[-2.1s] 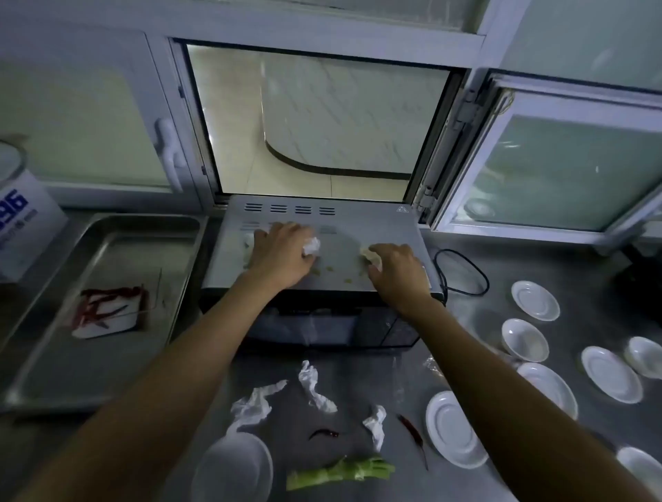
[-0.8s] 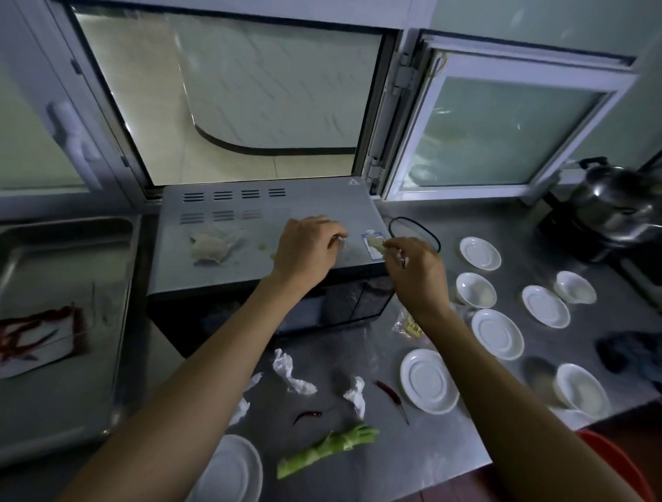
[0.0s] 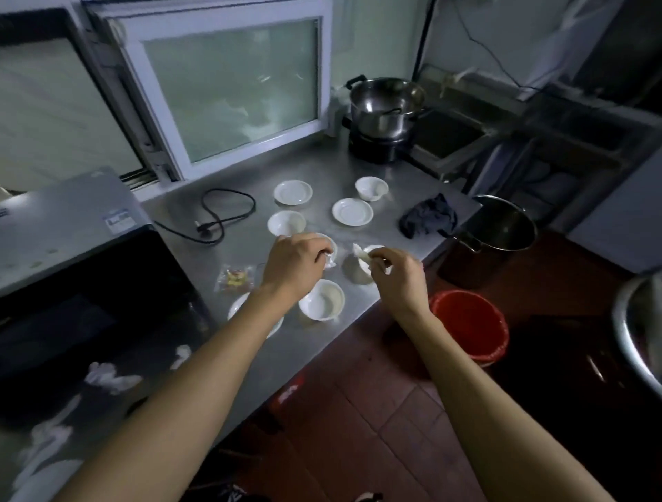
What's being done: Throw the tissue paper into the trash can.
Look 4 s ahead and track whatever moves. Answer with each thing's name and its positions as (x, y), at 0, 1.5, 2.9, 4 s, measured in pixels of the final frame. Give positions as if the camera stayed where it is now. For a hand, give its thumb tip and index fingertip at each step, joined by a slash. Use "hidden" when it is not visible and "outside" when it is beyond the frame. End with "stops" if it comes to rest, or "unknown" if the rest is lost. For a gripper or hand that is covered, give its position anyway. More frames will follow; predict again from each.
crumpled white tissue: (329, 259) (465, 301) (449, 342) (444, 343)
small off-white tissue: (362, 255) (501, 322) (466, 360) (449, 351)
left hand: (320, 256)/(328, 255) (487, 263)/(492, 267) (472, 311)/(477, 313) (475, 306)/(474, 305)
right hand: (378, 265)/(372, 263) (526, 296)/(524, 292) (490, 337)/(486, 335) (490, 320)/(488, 319)

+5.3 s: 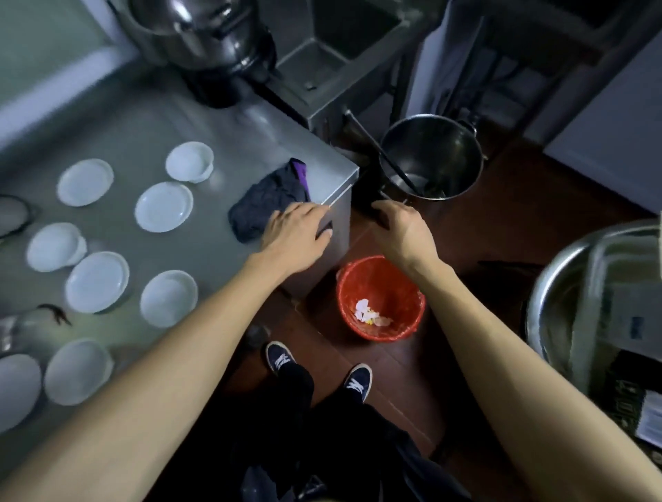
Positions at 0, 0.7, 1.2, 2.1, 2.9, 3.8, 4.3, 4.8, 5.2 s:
left hand: (328, 228)/(323, 204) (151, 321)/(145, 295) outside outside outside outside outside outside outside
right hand: (373, 228)/(373, 208) (195, 300)/(193, 274) (10, 466)/(4, 431) outside outside outside outside outside outside

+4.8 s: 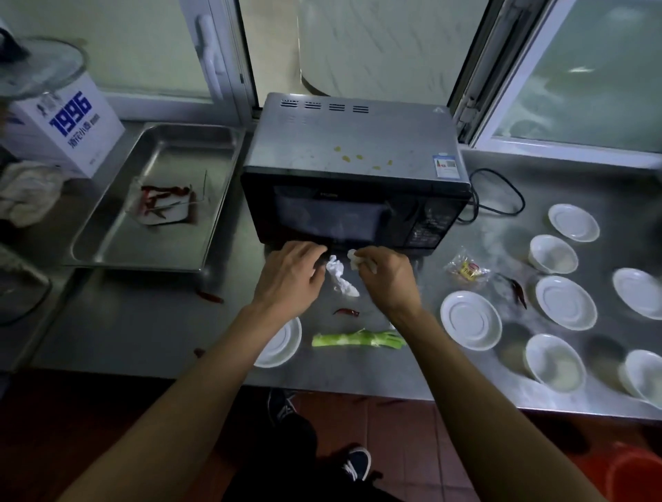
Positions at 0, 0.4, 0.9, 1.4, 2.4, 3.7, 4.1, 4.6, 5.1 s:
stained off-white tissue: (355, 258) (373, 295) (370, 301) (361, 300) (392, 320) outside outside outside outside
twisted white tissue: (339, 276) (339, 276) (339, 276) (341, 279) (367, 300) outside outside outside outside
left hand: (320, 268)/(321, 249) (335, 297)/(335, 285) (342, 293)/(343, 281) (339, 288)/(339, 285) (358, 289)/(368, 289) outside outside outside outside
right hand: (362, 264)/(357, 261) (381, 298)/(377, 299) (376, 305)/(371, 306) (369, 299)/(363, 294) (392, 318)/(387, 312) outside outside outside outside

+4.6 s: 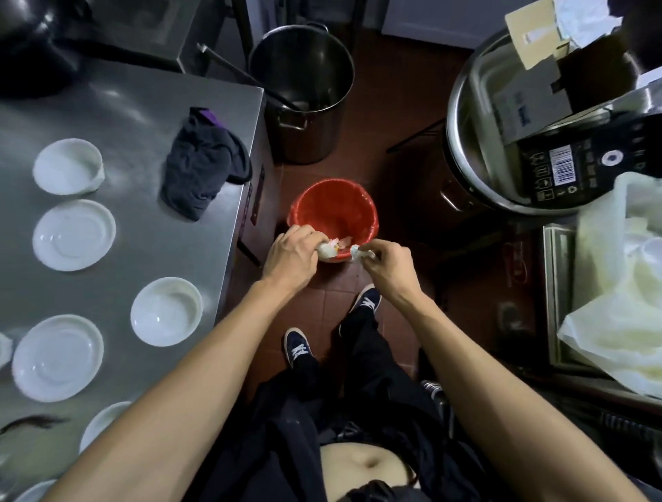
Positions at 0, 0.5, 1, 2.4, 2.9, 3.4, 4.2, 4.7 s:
stained off-white tissue: (359, 253) (377, 221) (369, 226) (338, 242) stops
twisted white tissue: (327, 249) (344, 210) (338, 214) (327, 245) stops
left hand: (308, 252)/(322, 242) (345, 197)/(354, 190) (338, 193)/(346, 189) (325, 230)/(328, 225) (324, 216)/(323, 213) (323, 161)/(320, 152) (306, 145)/(287, 132) (229, 241)/(201, 231)
right hand: (367, 258)/(361, 248) (400, 208)/(389, 205) (383, 206)/(376, 205) (341, 232)/(339, 228) (348, 212)/(346, 210) (351, 166)/(349, 162) (345, 100)/(334, 88) (257, 180)/(233, 161)

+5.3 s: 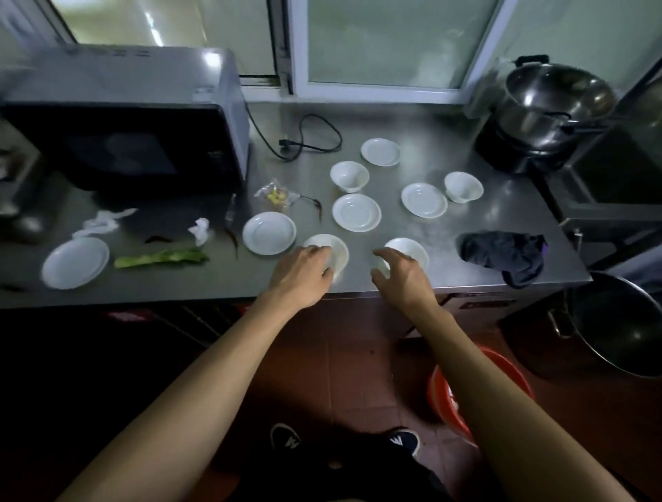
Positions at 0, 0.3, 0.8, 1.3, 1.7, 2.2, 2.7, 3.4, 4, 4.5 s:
small crumpled white tissue: (200, 231) (200, 231) (200, 231) (200, 231) (197, 234) (189, 232) (147, 219) (127, 221) (155, 220) (220, 243)
long crumpled white tissue: (103, 221) (103, 221) (103, 221) (103, 221) (103, 221) (103, 221) (103, 221) (108, 226) (126, 213) (192, 231)
left hand: (330, 267)/(326, 255) (248, 272)/(244, 260) (151, 280)/(145, 265) (150, 254)/(150, 242) (154, 251)/(154, 244) (146, 245)/(148, 241) (103, 232)/(106, 220) (94, 225)/(105, 223) (118, 214)/(123, 212) (182, 228)/(192, 225)
right hand: (375, 272)/(377, 253) (290, 281)/(291, 260) (198, 271)/(191, 254) (200, 244)/(189, 229) (204, 244)/(196, 235) (200, 231)/(190, 230) (146, 218)/(144, 217) (127, 218)/(125, 216) (152, 217)/(151, 214) (217, 246)/(220, 234)

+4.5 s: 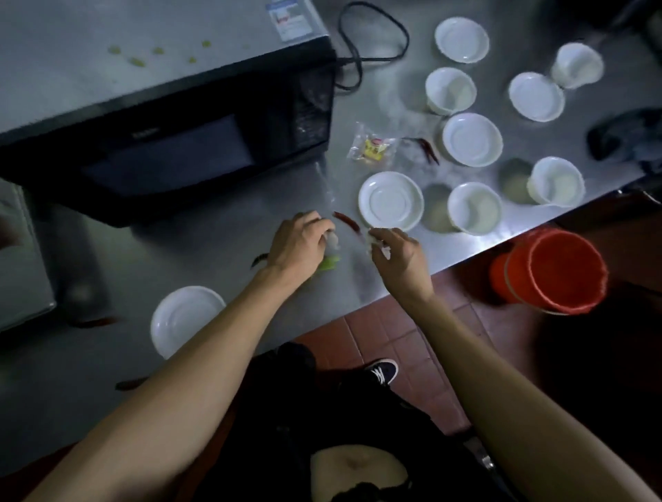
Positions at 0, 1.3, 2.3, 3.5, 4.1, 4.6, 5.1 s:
small crumpled white tissue: (378, 243) (657, 328) outside (587, 295) (548, 290) (550, 282) (550, 282)
long crumpled white tissue: (331, 239) (619, 297) outside (582, 274) (545, 277) stops
left hand: (317, 239)/(327, 231) (633, 286)/(639, 288) outside (595, 264)/(597, 270) (555, 271)/(557, 272) (575, 263)/(571, 261) outside/(658, 239)
right hand: (377, 248)/(371, 232) outside outside (608, 292)/(604, 290) (569, 291)/(564, 289) (592, 291)/(587, 285) outside

